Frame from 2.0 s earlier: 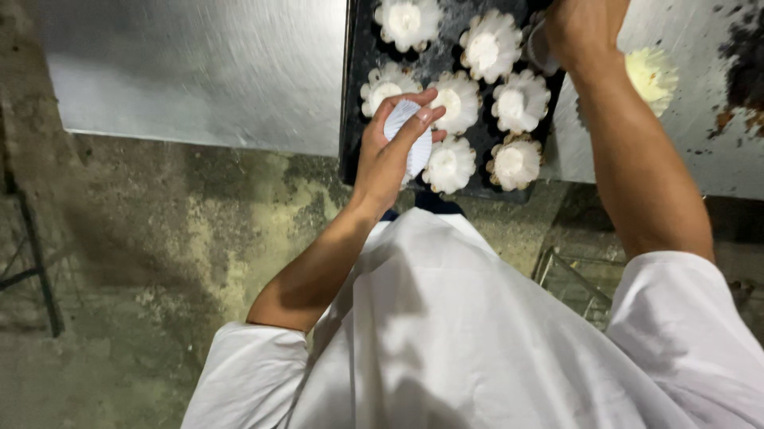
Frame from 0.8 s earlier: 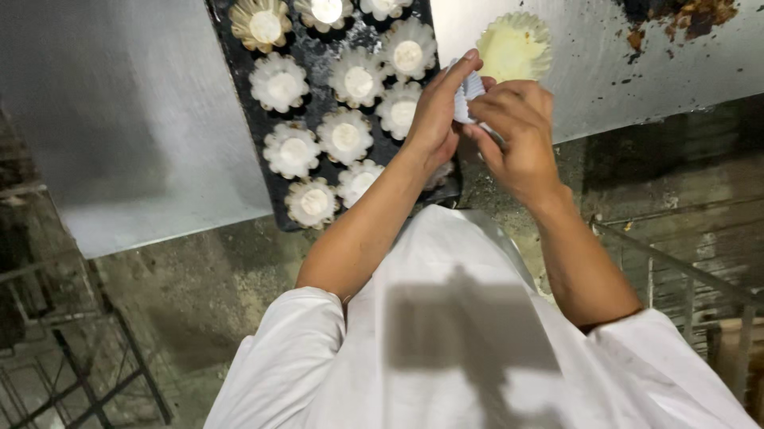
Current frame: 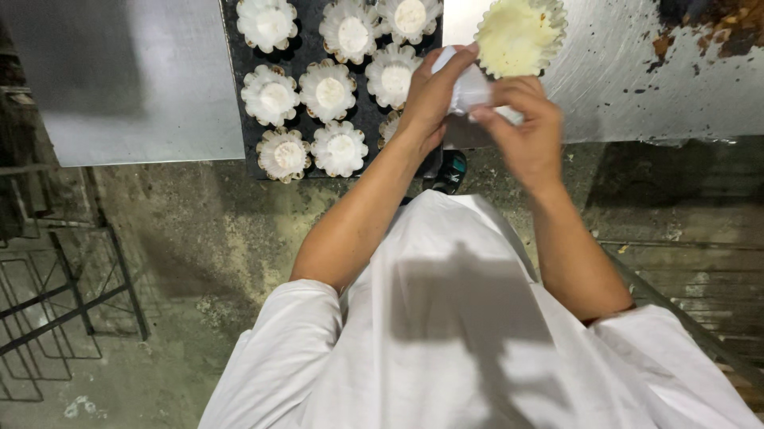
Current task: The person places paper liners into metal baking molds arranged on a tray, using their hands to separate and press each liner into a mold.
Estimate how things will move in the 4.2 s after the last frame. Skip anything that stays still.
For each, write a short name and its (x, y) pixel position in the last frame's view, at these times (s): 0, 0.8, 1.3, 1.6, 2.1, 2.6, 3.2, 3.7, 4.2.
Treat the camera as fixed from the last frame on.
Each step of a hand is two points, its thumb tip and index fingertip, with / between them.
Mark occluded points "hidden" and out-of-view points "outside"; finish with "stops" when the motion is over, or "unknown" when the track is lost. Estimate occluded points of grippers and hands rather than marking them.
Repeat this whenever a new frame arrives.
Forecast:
stack of white paper liners: (463, 83) (461, 82) (271, 125) (263, 127) (260, 125) (269, 136) (337, 118) (475, 91) (482, 96)
single white paper liner: (492, 105) (494, 29) hidden hidden hidden hidden hidden hidden hidden
left hand: (470, 51)/(468, 49) (468, 57)/(475, 47) (274, 101)/(281, 71) (263, 103)/(271, 75) (261, 104)/(266, 74) (266, 109)/(274, 90) (322, 83)/(350, 74) (483, 54)/(488, 52) (496, 54)/(500, 62)
right hand: (480, 112)/(492, 109) (501, 37)/(492, 24) unknown

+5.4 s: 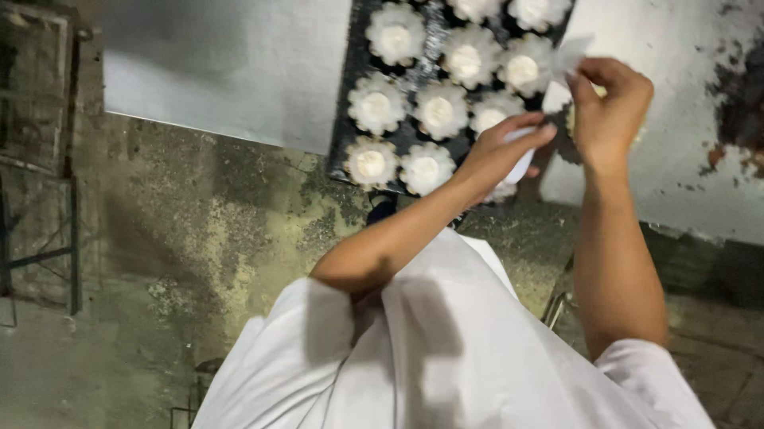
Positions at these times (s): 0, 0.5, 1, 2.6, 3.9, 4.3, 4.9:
stack of white paper liners: (518, 155) (309, 172) (337, 136) (540, 166) (423, 141) (468, 142) (567, 165)
single white paper liner: (569, 60) outside hidden hidden hidden hidden hidden
left hand: (541, 132)/(540, 121) (321, 152)/(326, 135) (327, 108)/(344, 99) (560, 133)/(550, 132) (439, 118)/(446, 104) (475, 110)/(485, 105) (585, 130)/(578, 133)
right hand: (570, 79)/(574, 68) outside (457, 7)/(445, 4) (614, 150)/(605, 140) unknown

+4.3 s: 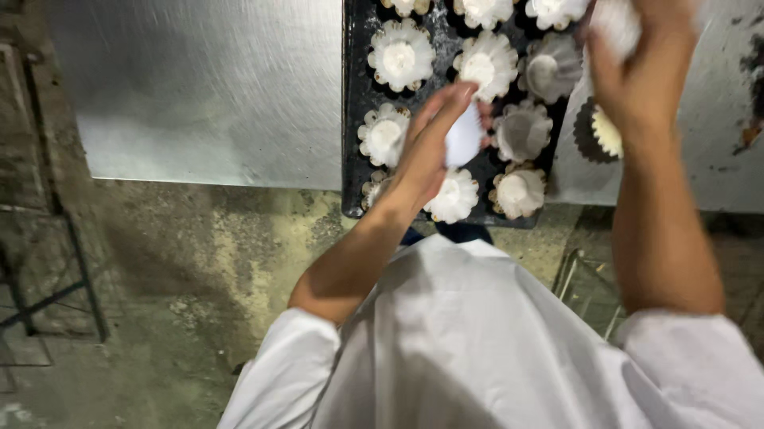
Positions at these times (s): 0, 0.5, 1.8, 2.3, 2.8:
stack of white paper liners: (462, 133) (578, 146) (471, 167) (384, 171) (422, 136)
left hand: (466, 98)/(478, 87) (598, 103)/(589, 103) (492, 138)/(495, 121) (394, 147)/(402, 123) (413, 98)/(438, 91)
right hand: (595, 36)/(602, 16) (565, 175)/(579, 169) unknown

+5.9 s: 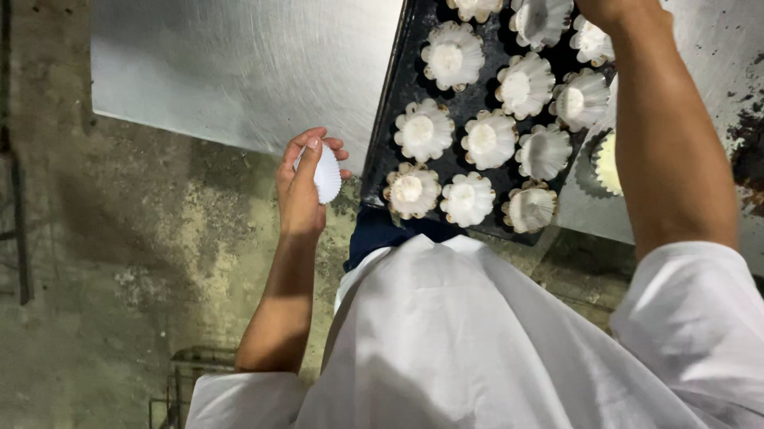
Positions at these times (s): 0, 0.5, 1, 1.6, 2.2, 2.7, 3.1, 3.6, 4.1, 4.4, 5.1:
stack of white paper liners: (322, 172) (301, 258) (325, 249) (363, 227) (381, 255) (385, 324) (324, 353) (171, 306) (75, 218) (33, 180) (60, 276)
black tray of fluted molds: (507, 89) (507, 89) (507, 89) (512, 112) (480, 108) (422, 139) (302, 126) (138, 59) (118, 31) (98, 8) (95, 60)
black tray of fluted molds: hidden hidden hidden hidden hidden hidden hidden hidden hidden (134, 64) (166, 134)
left hand: (314, 141)/(322, 132) (283, 236)/(289, 221) (312, 226)/(325, 210) (366, 202)/(379, 181) (372, 229)/(382, 226) (365, 303)/(381, 291) (304, 344)/(296, 305) (122, 303)/(113, 264) (4, 209)/outside outside (2, 266)/(25, 225)

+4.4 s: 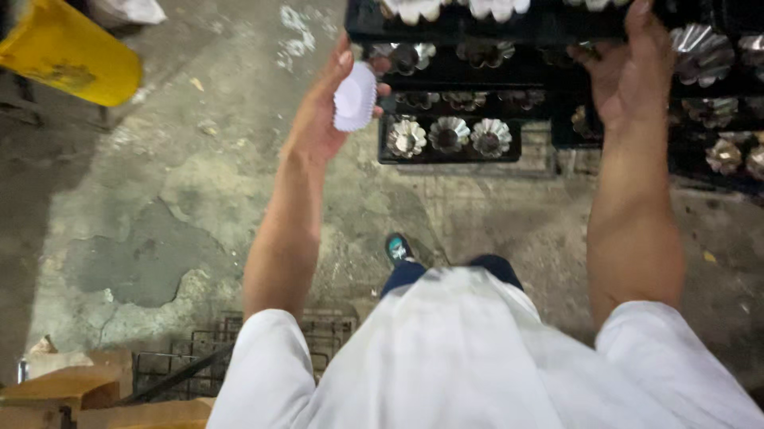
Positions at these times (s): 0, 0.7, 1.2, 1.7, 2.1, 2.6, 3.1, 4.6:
stack of white paper liners: (355, 97) (315, 160) (279, 215) (357, 293) (430, 330) (543, 365) (557, 353) hidden
black tray of fluted molds: (495, 14) (459, 49) hidden hidden hidden hidden hidden hidden
black tray of fluted molds: (477, 62) (450, 125) (416, 38) (559, 33) outside outside outside outside
left hand: (340, 62)/(348, 31) (301, 131)/(332, 120) (254, 190)/(285, 157) (340, 274)/(370, 219) (440, 314)/(473, 270) (569, 355)/(600, 336) (590, 348)/(612, 320) (627, 318)/(634, 338)
right hand: (643, 25)/outside (526, 152)/(537, 117) (517, 155)/(517, 118) (641, 262)/(650, 215) outside/(761, 427) outside outside outside/(740, 344)

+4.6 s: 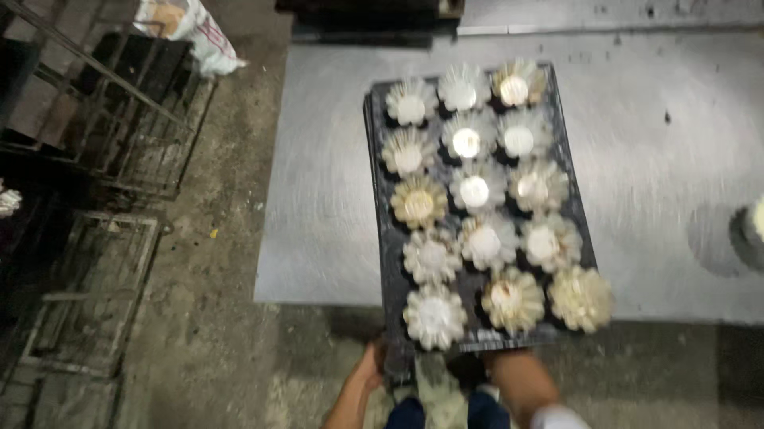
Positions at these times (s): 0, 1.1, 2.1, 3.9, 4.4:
stack of white paper liners: hidden (688, 368) (418, 260) (635, 333) (496, 348)
black tray of fluted molds: (480, 203) (506, 247) stops
single white paper liner: hidden hidden outside (658, 240) hidden
left hand: (395, 328)/(413, 333) (688, 329)/(678, 327) (439, 239)/(419, 226) (661, 326)/(622, 283) (515, 354)/(495, 289)
right hand: (435, 264)/(440, 278) (710, 414)/(729, 395) outside (679, 237)/(671, 228) unknown

